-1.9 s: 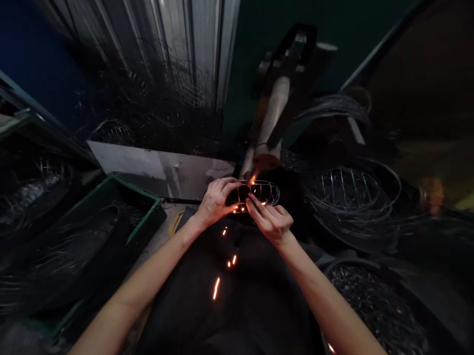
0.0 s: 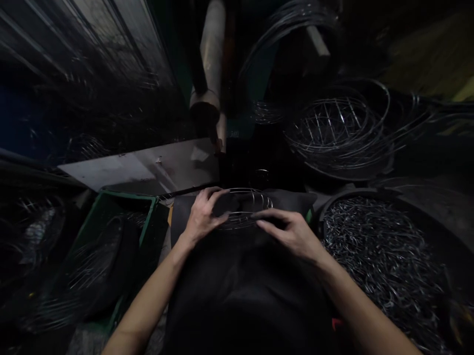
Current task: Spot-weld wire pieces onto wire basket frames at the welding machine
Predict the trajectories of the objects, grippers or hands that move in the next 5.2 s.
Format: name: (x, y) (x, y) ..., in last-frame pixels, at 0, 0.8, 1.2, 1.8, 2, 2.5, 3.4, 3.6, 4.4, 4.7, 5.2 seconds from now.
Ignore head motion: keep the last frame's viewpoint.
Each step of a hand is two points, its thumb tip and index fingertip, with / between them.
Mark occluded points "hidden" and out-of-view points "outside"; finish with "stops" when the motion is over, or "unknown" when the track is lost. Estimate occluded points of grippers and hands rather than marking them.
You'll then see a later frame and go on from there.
oval wire basket frame: (241, 207) (248, 194) (248, 189) (249, 186) (250, 187) (249, 181) (248, 176) (249, 174) (242, 168) (236, 172) (232, 193)
short bent wire piece: (250, 216) (244, 196) (246, 194) (247, 188) (248, 188) (248, 186) (247, 175) (248, 172) (239, 170) hidden hidden
left hand: (225, 210)/(228, 191) (236, 201)/(235, 181) (235, 200)/(235, 179) (237, 197)/(237, 177) (238, 197)/(238, 177) (235, 194)/(235, 175) (233, 188)/(232, 169) (235, 185)/(233, 166) (226, 181)/(223, 163) (218, 182)/(211, 165) (213, 202)/(209, 185)
right hand: (266, 225)/(259, 214) (251, 200)/(246, 192) (252, 196)/(246, 190) (254, 191)/(253, 185) (253, 192)/(254, 184) (253, 189)/(254, 182) (251, 181)/(250, 177) (251, 179)/(250, 175) (243, 177)/(242, 171) (332, 208)/(329, 201) (350, 248)/(348, 250)

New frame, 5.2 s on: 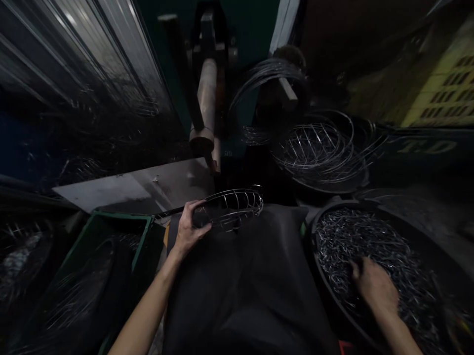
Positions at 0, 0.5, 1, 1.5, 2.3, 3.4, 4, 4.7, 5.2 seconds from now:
oval wire basket frame: (229, 209) (231, 221) (242, 218) (244, 213) (246, 205) (244, 186) (244, 182) (231, 186) (245, 229)
short bent wire piece: hidden (313, 242) (253, 221) (237, 213) (240, 204) (237, 185) (236, 181) hidden hidden
left hand: (211, 220)/(206, 202) (215, 225)/(210, 207) (229, 223)/(231, 203) (233, 221)/(234, 200) (236, 219)/(236, 196) (230, 201)/(231, 180) (229, 196)/(231, 175) (213, 201)/(207, 181) (232, 255)/(243, 245)
right hand: (352, 263)/(351, 266) (321, 251)/(320, 246) (267, 227)/(261, 219) (249, 221)/(240, 214) (250, 210)/(243, 209) (247, 195)/(241, 195) (249, 191)/(240, 191) (338, 244)/(325, 223) (342, 287)/(341, 278)

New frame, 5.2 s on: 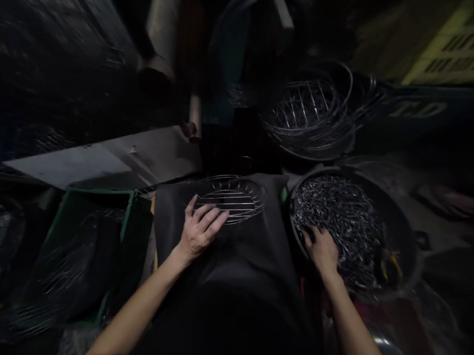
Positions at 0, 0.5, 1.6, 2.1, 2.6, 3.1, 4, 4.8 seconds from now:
oval wire basket frame: (230, 199) (225, 202) (227, 202) (232, 198) (232, 185) (230, 171) (229, 159) (220, 159)
short bent wire piece: hidden hidden hidden (280, 203) (226, 182) (224, 170) (224, 157) hidden
left hand: (219, 223)/(228, 213) (238, 232)/(249, 235) (210, 211)/(209, 187) (217, 205)/(214, 188) (218, 194)/(218, 173) (215, 184)/(214, 164) (215, 173)/(213, 152) (205, 169)/(194, 145)
right hand: (310, 240)/(310, 234) (301, 232)/(302, 229) unknown

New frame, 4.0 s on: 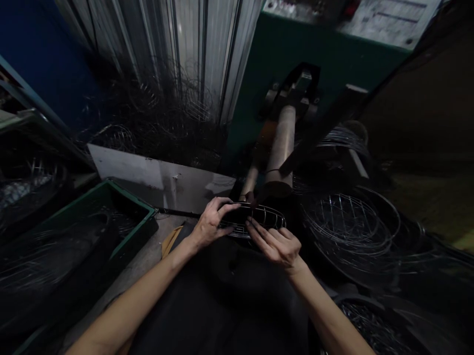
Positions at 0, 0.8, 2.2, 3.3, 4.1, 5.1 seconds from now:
oval wire basket frame: (253, 220) (242, 214) (238, 255) (250, 233) (252, 225) (239, 213)
short bent wire piece: hidden hidden (302, 316) (245, 227) (251, 220) hidden
left hand: (232, 225)/(240, 206) (223, 216)/(226, 191) (222, 257)/(231, 234) (232, 238)/(240, 216) (236, 231)/(245, 211) (223, 220)/(226, 191)
right hand: (256, 231)/(247, 223) (261, 243)/(255, 225) (306, 330)/(300, 315) (255, 242)/(242, 236) (259, 238)/(248, 230) (254, 237)/(246, 222)

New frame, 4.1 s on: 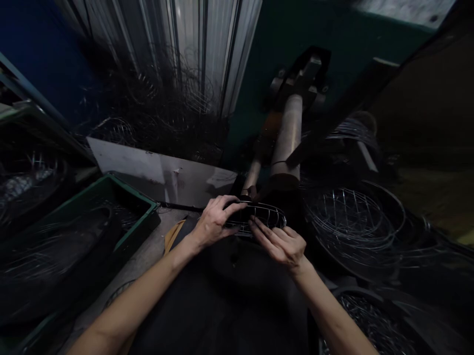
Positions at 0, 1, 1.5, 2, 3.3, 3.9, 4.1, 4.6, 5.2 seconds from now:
oval wire basket frame: (253, 219) (240, 207) (235, 204) (236, 243) (248, 234) (250, 227) stops
short bent wire piece: hidden hidden hidden (309, 304) (243, 233) (247, 229) (250, 230) (245, 230) (246, 228)
left hand: (237, 225)/(246, 205) (224, 214)/(227, 185) (212, 213)/(209, 187) (216, 243)/(227, 226) (234, 240)/(242, 222) (238, 237)/(241, 219) (238, 235)/(243, 217) (234, 233)/(240, 217) (234, 233)/(238, 218)
right hand: (260, 232)/(249, 224) (254, 230)/(247, 216) (319, 339)/(315, 327) (320, 325)/(317, 310) (256, 245)/(242, 239) (250, 246)/(245, 236) (254, 239)/(255, 227) (248, 236)/(249, 231) (247, 234)/(249, 233)

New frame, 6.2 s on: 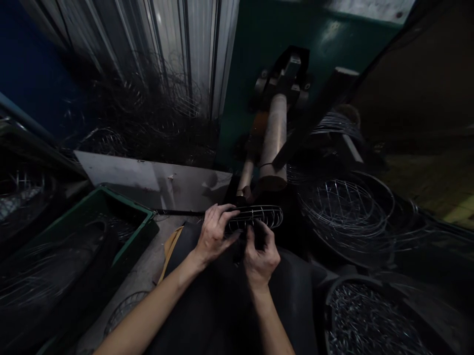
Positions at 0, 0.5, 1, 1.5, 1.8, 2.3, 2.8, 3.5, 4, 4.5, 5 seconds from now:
oval wire basket frame: (253, 217) (254, 217) (256, 213) (255, 209) (254, 208) (241, 208) (236, 250) (227, 243) (220, 238) (221, 241) (243, 245)
short bent wire piece: (252, 218) (251, 219) (251, 213) (253, 209) (253, 208) hidden hidden hidden hidden hidden hidden
left hand: (238, 229)/(239, 214) (239, 229)/(241, 212) (240, 223)/(241, 206) (243, 218)/(244, 203) (242, 219)/(244, 202) (219, 215)/(224, 196) (212, 251)/(222, 231) unknown
right hand: (250, 229)/(254, 224) (250, 227)/(252, 225) (251, 223)/(252, 220) (252, 218)/(254, 215) (253, 219)/(255, 215) (318, 278)/(314, 267) (326, 314)/(331, 322) (331, 312)/(334, 315) (314, 304)/(315, 302) (313, 280)/(310, 280) (287, 296)/(283, 290)

